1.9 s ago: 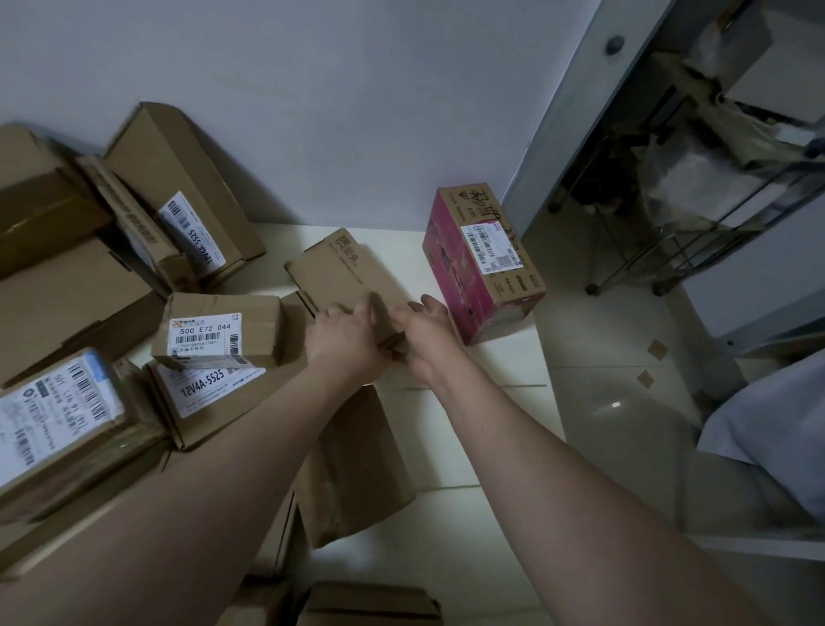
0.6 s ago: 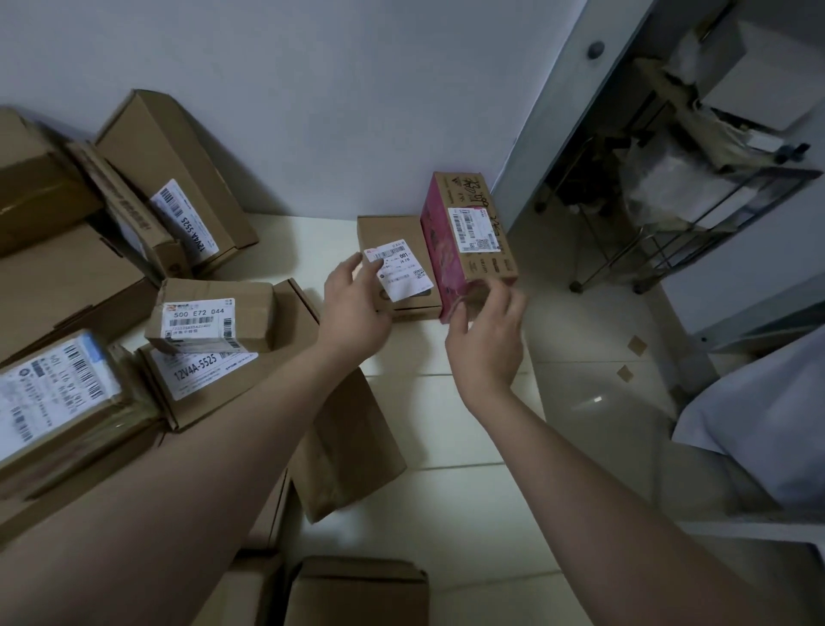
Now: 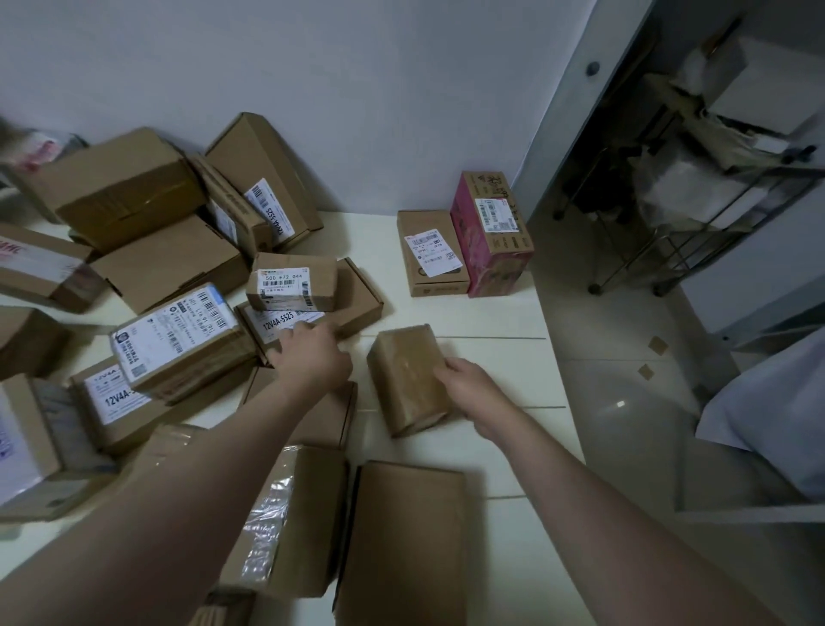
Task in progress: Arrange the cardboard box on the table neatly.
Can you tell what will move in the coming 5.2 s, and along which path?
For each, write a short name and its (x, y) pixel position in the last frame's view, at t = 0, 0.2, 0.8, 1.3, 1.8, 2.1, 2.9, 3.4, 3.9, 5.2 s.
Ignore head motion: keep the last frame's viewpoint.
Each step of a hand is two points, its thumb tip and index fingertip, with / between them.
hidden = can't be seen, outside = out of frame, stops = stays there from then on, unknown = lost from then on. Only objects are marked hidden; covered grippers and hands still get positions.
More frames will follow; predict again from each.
small taped box with large label: (409, 378) (443, 366) (475, 354) (512, 344) (515, 336) (522, 319) stops
small mailer box with red-marked label: (307, 408) (307, 408) (371, 395) (426, 372) (445, 330) (461, 332) stops
tiny box with wraparound label: (293, 283) (293, 283) (293, 283) (293, 283) (293, 283) (293, 283) (324, 305) (299, 317) (300, 324) (306, 335)
flat 12V4A mailer box: (313, 312) (313, 312) (313, 312) (313, 312) (313, 312) (313, 312) (384, 351) (373, 351) (371, 356) (377, 350)
taped box with blue-patch label: (286, 519) (286, 519) (286, 519) (286, 519) (286, 519) (286, 519) (286, 519) (286, 519) (286, 519) (398, 478)
left hand: (340, 351)/(336, 327) (379, 406)/(327, 352) (420, 421)/(402, 360) (433, 406)/(429, 337) (435, 347)/(406, 327) (449, 358)/(438, 337) (329, 340)/(295, 278) (316, 353)/(279, 300) (344, 382)/(303, 343) (373, 494)/(398, 451)
right hand: (432, 365)/(434, 360) (460, 347)/(486, 339) (483, 365)/(503, 347) (494, 361)/(536, 334) (496, 354)/(539, 328) (502, 350)/(534, 324) (366, 308)/(380, 267) (331, 380)/(370, 324) (383, 390)/(419, 360) (578, 484)/(583, 460)

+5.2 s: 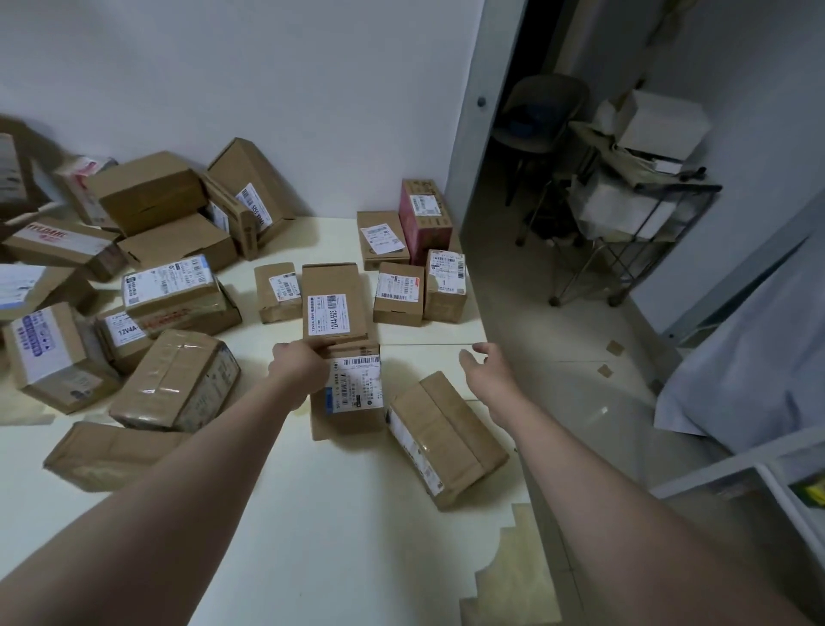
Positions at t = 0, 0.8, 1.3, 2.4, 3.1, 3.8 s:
taped box with blue-patch label: (347, 390) (359, 396) (389, 352) stops
medium brown box with long label: (446, 439) (442, 396) (454, 351) hidden (468, 345) (468, 345)
thin printed cardboard box: (228, 214) (228, 214) (228, 214) (219, 197) (274, 227) (274, 234)
flat 12V4A mailer box: (251, 188) (251, 188) (251, 188) (258, 192) (327, 227) (328, 231)
left hand: (314, 358)/(336, 339) (354, 412)/(337, 396) (352, 358)/(335, 334) (240, 209)/(206, 191) (286, 256)/(281, 231) (287, 292)/(268, 263)
right hand: (460, 351)/(471, 346) (457, 390)/(475, 390) (474, 344)/(491, 339) (271, 206)/(284, 192) (327, 250)/(326, 245) (299, 297)/(330, 272)

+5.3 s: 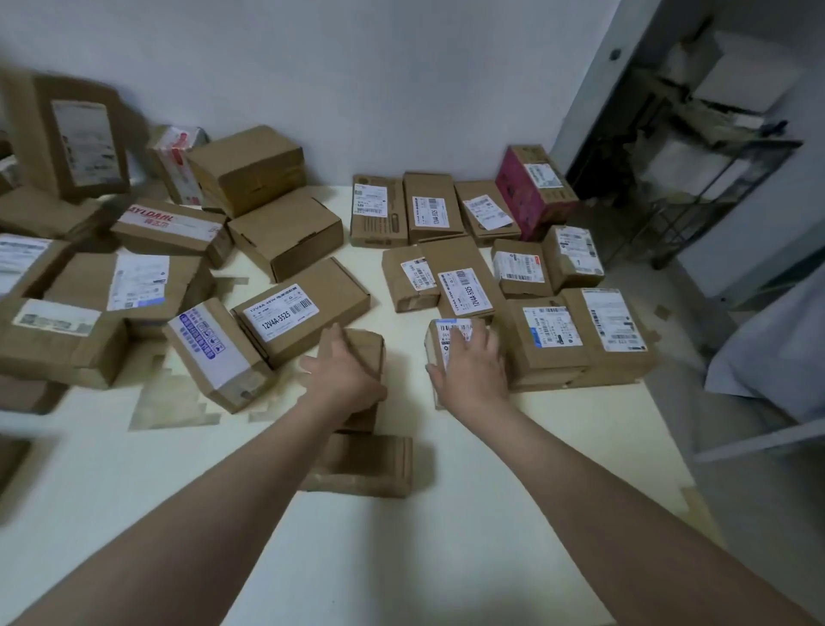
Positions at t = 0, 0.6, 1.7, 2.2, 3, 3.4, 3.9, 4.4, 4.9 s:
box wrapped in shiny clear tape: (355, 378) (349, 447) (500, 542) (594, 454) (571, 434) stops
long box with yellow-marked label: (360, 465) (452, 500) (563, 494) (637, 447) (648, 435) stops
box with purple-printed tape: (217, 352) (217, 352) (217, 352) (217, 352) (228, 351) (236, 359) (253, 372) (295, 391) (310, 368)
flat 12V4A mailer box: (300, 310) (300, 310) (300, 310) (300, 310) (300, 310) (293, 305) (348, 325) (364, 361) (378, 360)
left hand: (386, 393)/(333, 325) (373, 436)/(304, 407) (491, 538)/(474, 511) (585, 483)/(562, 451) (247, 350)/(170, 325) (194, 343)/(169, 316) (252, 306)/(217, 325) (254, 332)/(256, 332) (278, 343)/(263, 316)
right hand: (430, 359)/(456, 324) (504, 476)/(472, 437) (566, 544)/(579, 501) (677, 501)/(667, 471) (315, 369)/(318, 348) (264, 309)/(267, 291) (306, 343)/(325, 315) (342, 367)/(377, 347) (300, 332)/(314, 309)

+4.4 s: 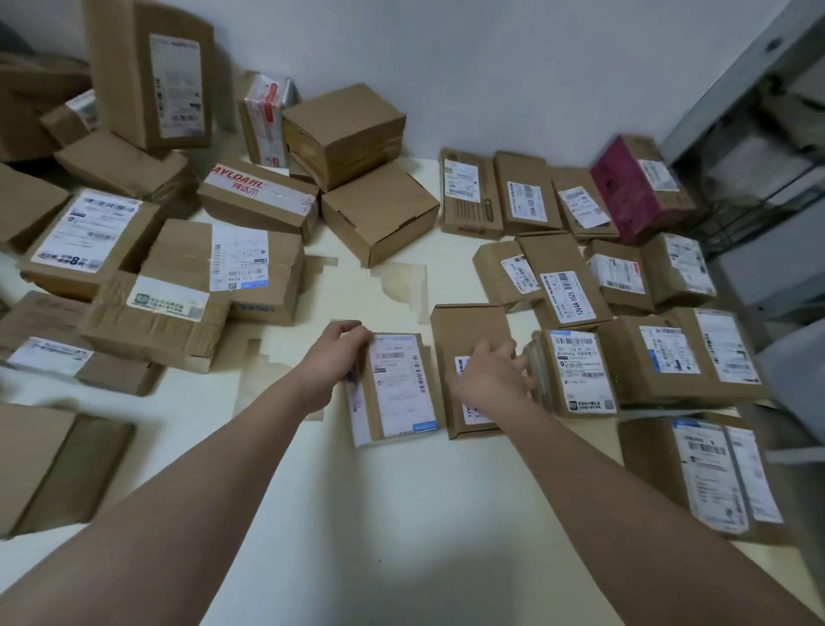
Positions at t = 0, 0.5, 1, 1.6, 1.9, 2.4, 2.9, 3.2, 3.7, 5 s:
box with purple-printed tape: (392, 387) (403, 364) (415, 365) stops
flat 12V4A mailer box: (476, 368) (493, 371) stops
square brown mailer box: (379, 212) (379, 212) (379, 212) (422, 238) (432, 240) (416, 251) (441, 260) stops
box with yellow tape: (344, 133) (344, 133) (344, 133) (344, 133) (344, 133) (344, 133) (344, 133) (351, 131) (411, 166) (414, 172)
small square cardboard box: hidden hidden (331, 159) (331, 159) (331, 159) (331, 159) (331, 159) (331, 159) (331, 159) (339, 134)
left hand: (376, 332)/(368, 328) (395, 344)/(370, 308) (397, 245)/(346, 198) (415, 239)/(384, 228) (388, 259)/(398, 253) (407, 256)/(374, 238) (384, 177)/(348, 140) (359, 147)/(319, 102) (378, 166)/(375, 173) (315, 132)/(301, 131)
right hand: (453, 372)/(484, 352) (419, 334)/(427, 308) (429, 235)/(442, 225) (477, 196)/(472, 207) (446, 187)/(450, 181) (471, 279)/(478, 290) (450, 196)/(450, 186) (400, 160)/(403, 163) (416, 157)/(433, 174) (384, 177)/(422, 155)

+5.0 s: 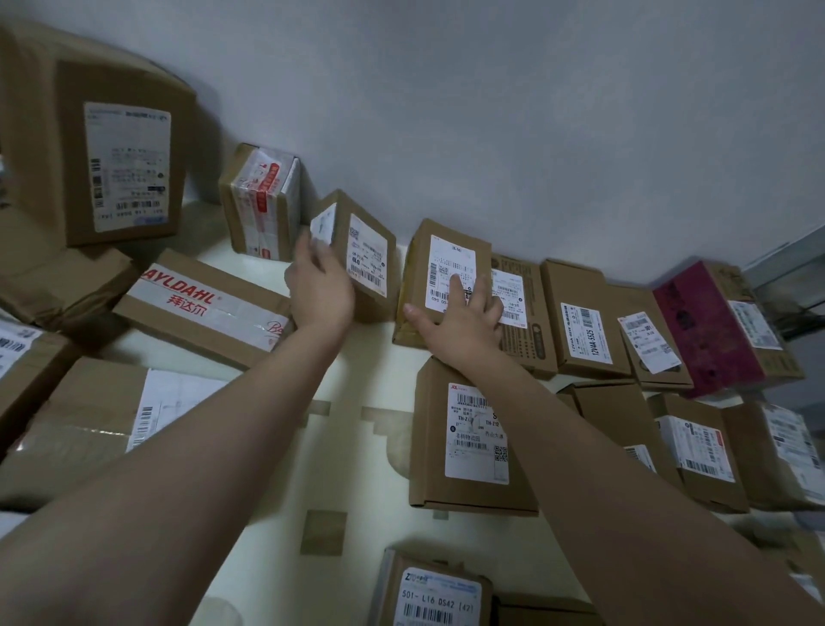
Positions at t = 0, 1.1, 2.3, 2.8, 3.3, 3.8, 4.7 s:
box with AYLDAHL tape: (206, 310) (202, 340) (382, 458) (381, 445) stops
wide box with blue-striped label: (116, 426) (116, 426) (116, 426) (194, 449) (288, 419) (264, 409) (264, 409)
large tall labelled box: (97, 139) (97, 139) (97, 139) (97, 139) (97, 139) (98, 129) (171, 207)
small box with red-and-white tape: (260, 201) (260, 201) (260, 201) (260, 201) (260, 201) (262, 193) (267, 238)
left hand: (320, 242)/(302, 231) (296, 364)/(276, 353) (310, 468)/(301, 405) (91, 471)/(72, 420) (120, 295)/(43, 207) (113, 191)/outside (163, 186)/(120, 169)
right hand: (407, 303)/(458, 272) (408, 355)/(422, 322) (373, 470)/(386, 422) (126, 611)/(205, 451) (202, 370)/(294, 357) (211, 204)/(251, 177) (264, 259)/(291, 237)

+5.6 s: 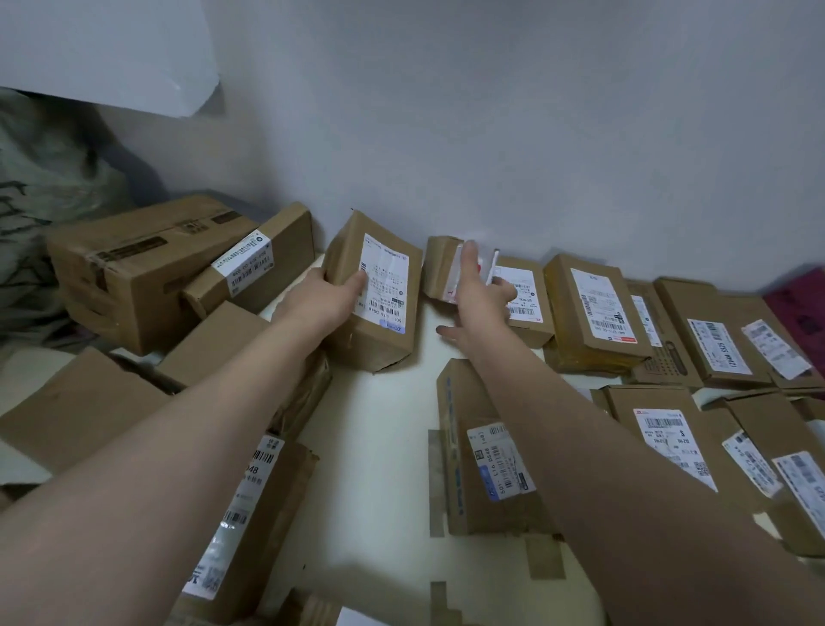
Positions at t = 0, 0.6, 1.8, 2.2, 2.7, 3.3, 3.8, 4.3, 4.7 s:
large tall labelled box: (374, 290) (358, 284) (375, 283) stops
small box with red-and-white tape: (456, 271) (433, 271) (448, 287) stops
worn taped cardboard box: (239, 359) (239, 359) (263, 370) (292, 377) (375, 414) (400, 446) stops
ribbed box with green-print sticker: (329, 612) (329, 612) (329, 612) (329, 612) (329, 612) (329, 612) outside (478, 620) outside
box with large bold-print label: (245, 523) (245, 523) (245, 523) (245, 523) (245, 523) (245, 523) (201, 560) (247, 593) outside
left hand: (362, 267)/(328, 270) (349, 255)/(309, 268) (250, 344)/(196, 323) (152, 303)/(203, 351) (349, 461)/(296, 385) (347, 485)/(347, 418) (307, 552)/(212, 480) outside/(232, 595) outside
right hand: (467, 242)/(485, 281) (439, 257)/(471, 274) (341, 370)/(349, 359) (390, 341)/(374, 351) (417, 456)/(433, 425) (435, 471)/(453, 430) outside/(422, 624) outside outside

